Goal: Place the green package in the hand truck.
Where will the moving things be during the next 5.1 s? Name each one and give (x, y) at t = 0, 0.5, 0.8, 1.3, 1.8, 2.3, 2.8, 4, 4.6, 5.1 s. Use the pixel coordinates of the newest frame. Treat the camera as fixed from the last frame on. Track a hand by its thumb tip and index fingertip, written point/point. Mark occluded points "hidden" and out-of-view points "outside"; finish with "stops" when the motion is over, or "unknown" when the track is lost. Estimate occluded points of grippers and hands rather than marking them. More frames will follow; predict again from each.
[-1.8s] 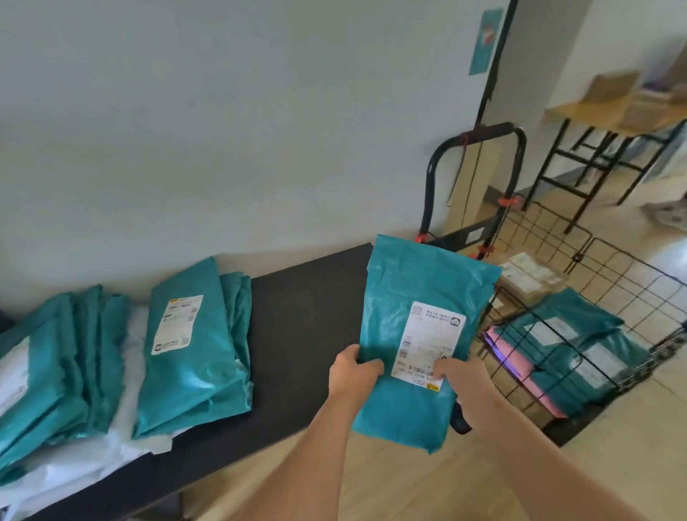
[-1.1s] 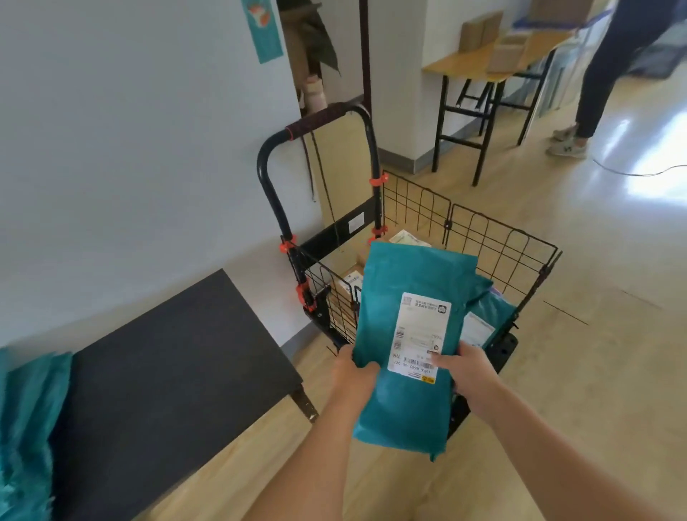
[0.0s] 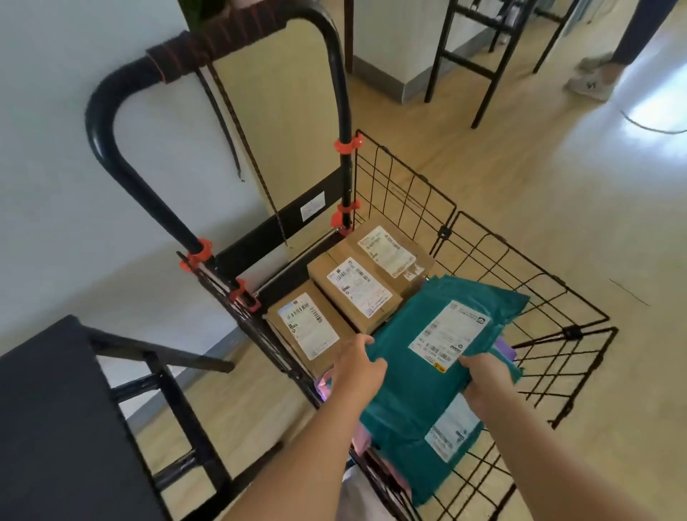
green mailer package with white label: (442, 344) (413, 349) (409, 346) (406, 355) stops
left hand: (378, 357)/(372, 335) (376, 375)/(374, 356) (397, 400)/(384, 382) (397, 413)/(389, 392) (391, 427)/(381, 401) (344, 451)/(327, 412) outside outside outside outside
right hand: (462, 364)/(465, 350) (433, 371)/(439, 383) (436, 357)/(428, 341) (447, 374)/(418, 350) (436, 375)/(411, 355) (374, 394)/(359, 381) outside outside outside outside

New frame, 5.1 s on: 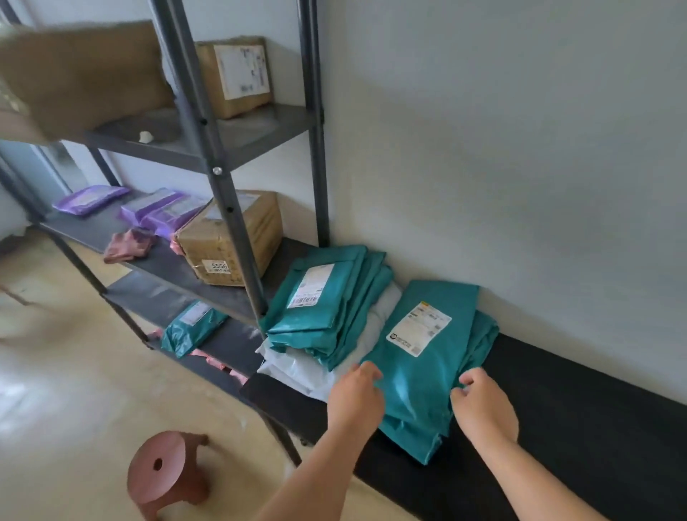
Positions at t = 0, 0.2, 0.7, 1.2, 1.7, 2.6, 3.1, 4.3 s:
wide green mailer package with yellow-marked label: (424, 349) (424, 349) (425, 351) (424, 346) (427, 354) outside outside hidden
left hand: (368, 381)/(377, 367) (381, 350)/(390, 339) (399, 336)/(389, 317) (398, 329)/(386, 310) (399, 308)/(397, 318) outside outside unknown
right hand: (459, 386)/(460, 381) (458, 364)/(467, 354) (450, 341)/(461, 337) (432, 335)/(435, 330) (448, 345)/(444, 340) outside outside unknown

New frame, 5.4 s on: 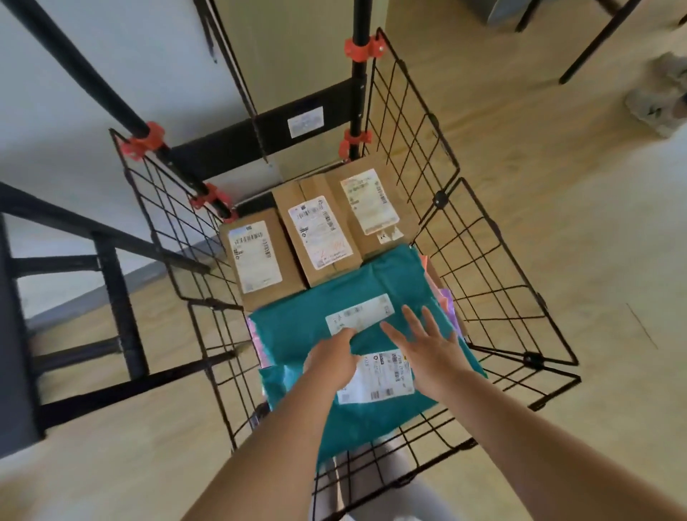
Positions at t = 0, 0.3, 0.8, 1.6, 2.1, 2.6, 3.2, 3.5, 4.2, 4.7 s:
wide green mailer package with yellow-marked label: (370, 392) (372, 383) (374, 376) (365, 377) stops
left hand: (356, 352)/(357, 333) (368, 382)/(352, 329) (368, 398)/(355, 336) (312, 389)/(300, 334) (173, 463)/(149, 403) outside outside outside outside outside
right hand: (419, 379)/(385, 316) (418, 378)/(384, 318) (405, 380)/(379, 321) (375, 357)/(342, 323) (240, 410)/(214, 383) outside outside outside outside outside

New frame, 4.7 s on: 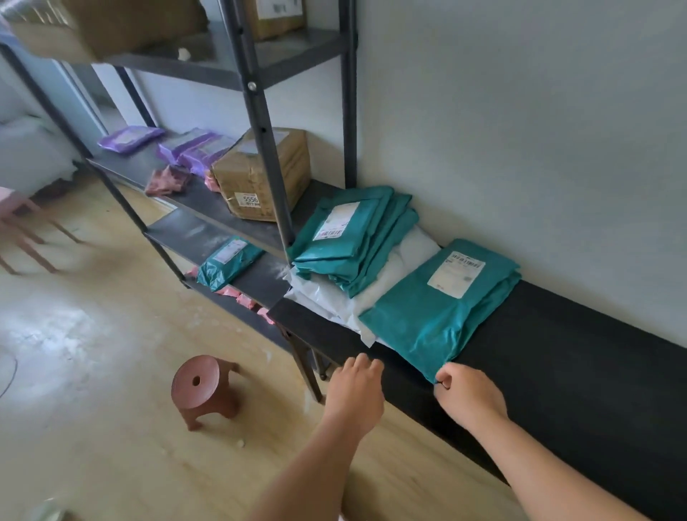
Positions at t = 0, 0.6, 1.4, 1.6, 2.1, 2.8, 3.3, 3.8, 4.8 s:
long green mailer package with barcode label: (440, 304) (440, 304) (443, 316) (442, 314) (440, 312) (442, 325) (462, 356) (538, 459) outside
left hand: (377, 377)/(381, 359) (397, 304)/(408, 290) (433, 276)/(424, 261) (435, 275)/(424, 263) (433, 276)/(423, 260) (435, 278)/(424, 271) (452, 322)/(450, 314) (524, 412)/(530, 409) outside
right hand: (436, 381)/(435, 374) (441, 324)/(442, 321) (466, 290)/(470, 287) (468, 283)/(470, 284) (456, 266)/(457, 270) (452, 291)/(462, 289) (475, 351)/(485, 335) (567, 446)/(582, 445) outside

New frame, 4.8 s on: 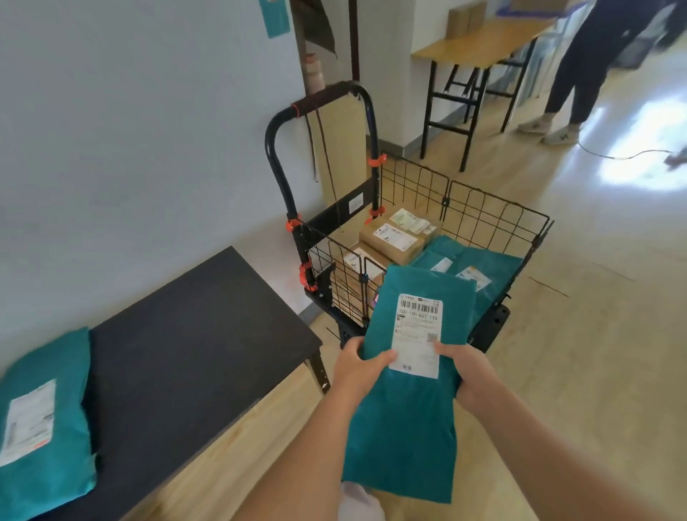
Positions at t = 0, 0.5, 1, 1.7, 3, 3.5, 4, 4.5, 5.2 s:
long green mailer package with barcode label: (410, 381) (445, 304) (457, 265) (432, 267) (432, 279) (432, 278) (432, 280) (418, 278) (418, 278)
left hand: (397, 348)/(375, 339) (433, 268)/(410, 262) (432, 225)/(419, 212) (432, 264)/(419, 250) (434, 274)/(422, 258) (438, 270)/(418, 257) (440, 280)/(418, 262) (431, 274)/(409, 262) (382, 291)/(362, 276)
right hand: (430, 350)/(429, 339) (463, 279)/(464, 271) (470, 246)/(473, 246) (449, 260)/(447, 263) (442, 251)/(442, 230) (440, 267)/(435, 244) (444, 272)/(437, 245) (439, 267)/(424, 252) (389, 269)/(387, 269)

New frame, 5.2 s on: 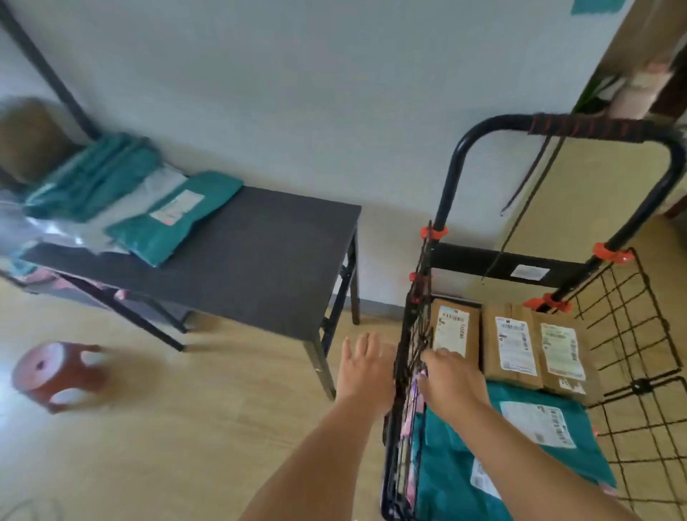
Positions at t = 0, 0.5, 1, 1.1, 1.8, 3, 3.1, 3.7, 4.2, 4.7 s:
green mailer package with red-marked label: (177, 215) (177, 215) (177, 215) (177, 215) (177, 215) (177, 215) (177, 215) (176, 220) (210, 240) (251, 317)
left hand: (387, 373)/(390, 339) (214, 439)/(211, 397) (115, 419)/(114, 391) (110, 402)/(109, 376) (122, 286)/(120, 271) (155, 211)/(158, 200) (157, 212)/(158, 196) (163, 211)/(167, 196) (197, 219)/(205, 219) (240, 284)/(250, 282)
right hand: (418, 366)/(421, 363) (240, 422)/(251, 408) (148, 402)/(164, 392) (143, 388)/(160, 382) (167, 274)/(172, 276) (191, 221)/(216, 223) (191, 218)/(210, 220) (181, 217)/(189, 217) (213, 245)/(222, 242) (252, 316)/(267, 319)

